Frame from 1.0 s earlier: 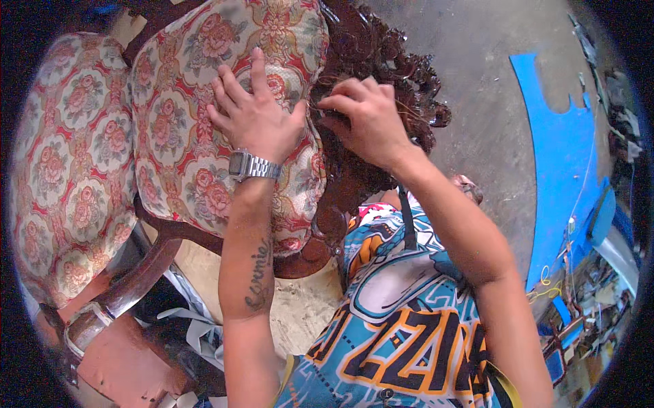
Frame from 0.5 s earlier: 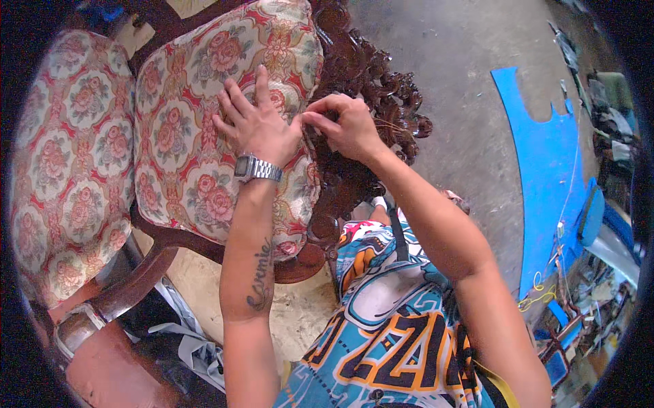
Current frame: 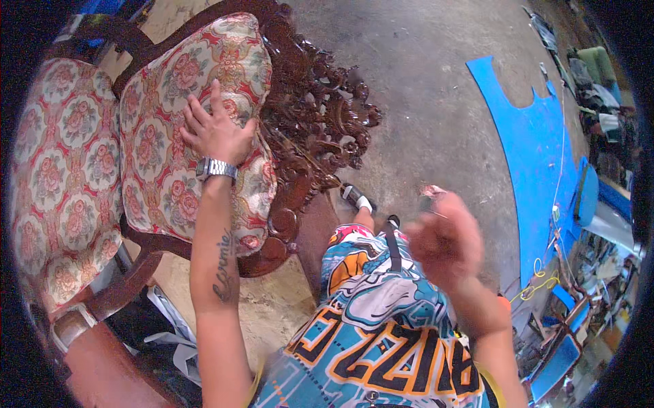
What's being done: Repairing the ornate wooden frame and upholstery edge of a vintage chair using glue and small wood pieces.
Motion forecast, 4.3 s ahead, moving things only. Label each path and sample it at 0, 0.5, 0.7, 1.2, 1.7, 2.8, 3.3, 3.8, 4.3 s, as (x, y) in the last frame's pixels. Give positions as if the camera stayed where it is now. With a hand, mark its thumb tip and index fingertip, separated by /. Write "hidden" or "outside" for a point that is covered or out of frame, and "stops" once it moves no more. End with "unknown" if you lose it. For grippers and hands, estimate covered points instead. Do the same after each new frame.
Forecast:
needle with thin tan thread: (332, 180) hidden hidden hidden hidden (264, 106) (267, 109) (264, 116) (263, 114)
left hand: (249, 119)/(213, 80) (250, 112)/(211, 76) (251, 108)/(211, 73) (252, 111)/(232, 83) (250, 117)/(208, 83) unknown
right hand: (443, 215)/(439, 232) (516, 341)/(510, 342) (473, 358)/(471, 359) (458, 358)/(456, 361) (502, 274)/(503, 271) (266, 106)/(272, 102) (269, 106)/(271, 103) (271, 110)/(273, 107) (269, 111)/(270, 109)

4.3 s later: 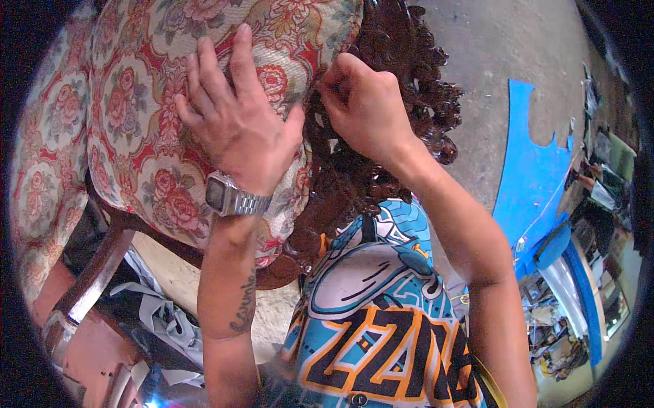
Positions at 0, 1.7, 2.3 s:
needle with thin tan thread: (317, 84) (304, 78) (434, 105)
left hand: (291, 99)/(246, 24) (286, 86)/(244, 17) (299, 117)/(305, 86)
right hand: (329, 85)/(329, 80) (309, 80)/(322, 70) (452, 122)/(444, 84)

